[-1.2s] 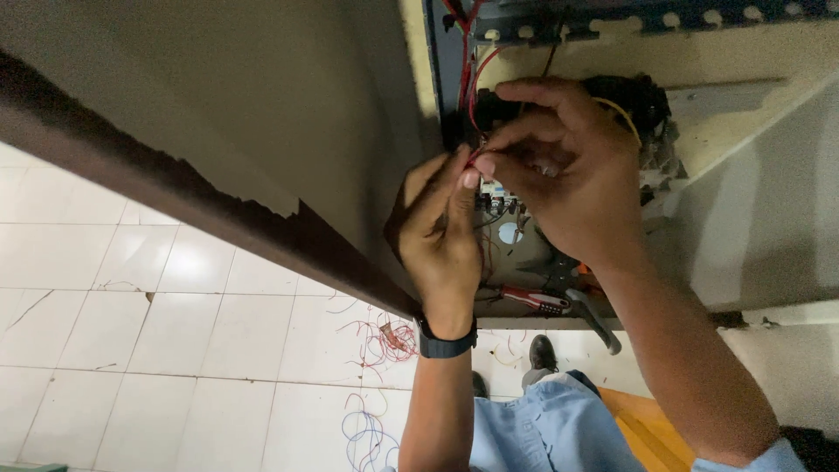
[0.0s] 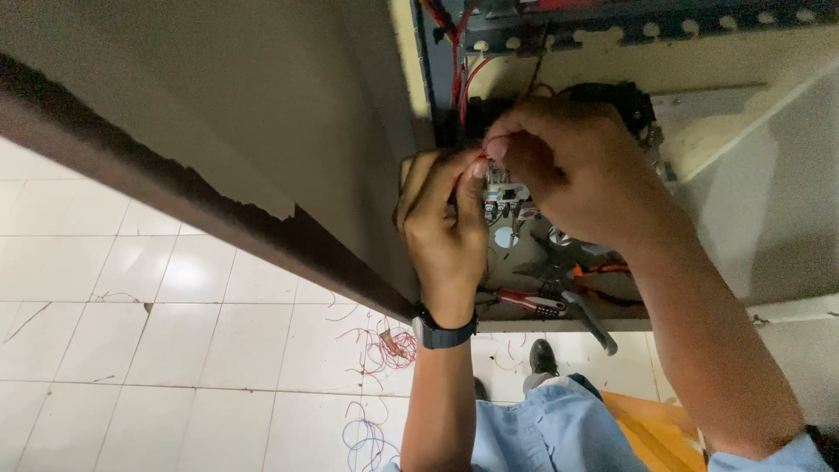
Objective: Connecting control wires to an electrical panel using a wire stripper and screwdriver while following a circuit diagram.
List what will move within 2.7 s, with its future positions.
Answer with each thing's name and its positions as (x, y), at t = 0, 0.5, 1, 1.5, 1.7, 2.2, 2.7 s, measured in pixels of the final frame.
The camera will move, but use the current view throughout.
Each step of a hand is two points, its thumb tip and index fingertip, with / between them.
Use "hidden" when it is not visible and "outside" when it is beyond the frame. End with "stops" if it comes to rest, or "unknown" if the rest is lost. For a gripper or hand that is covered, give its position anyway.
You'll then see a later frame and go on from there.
right hand: (498, 150)/(494, 150) (515, 141)/(471, 147) (511, 143)/(486, 147) (499, 133)/(492, 136) (507, 132)/(496, 136) (518, 132)/(491, 138) (507, 149)/(499, 152)

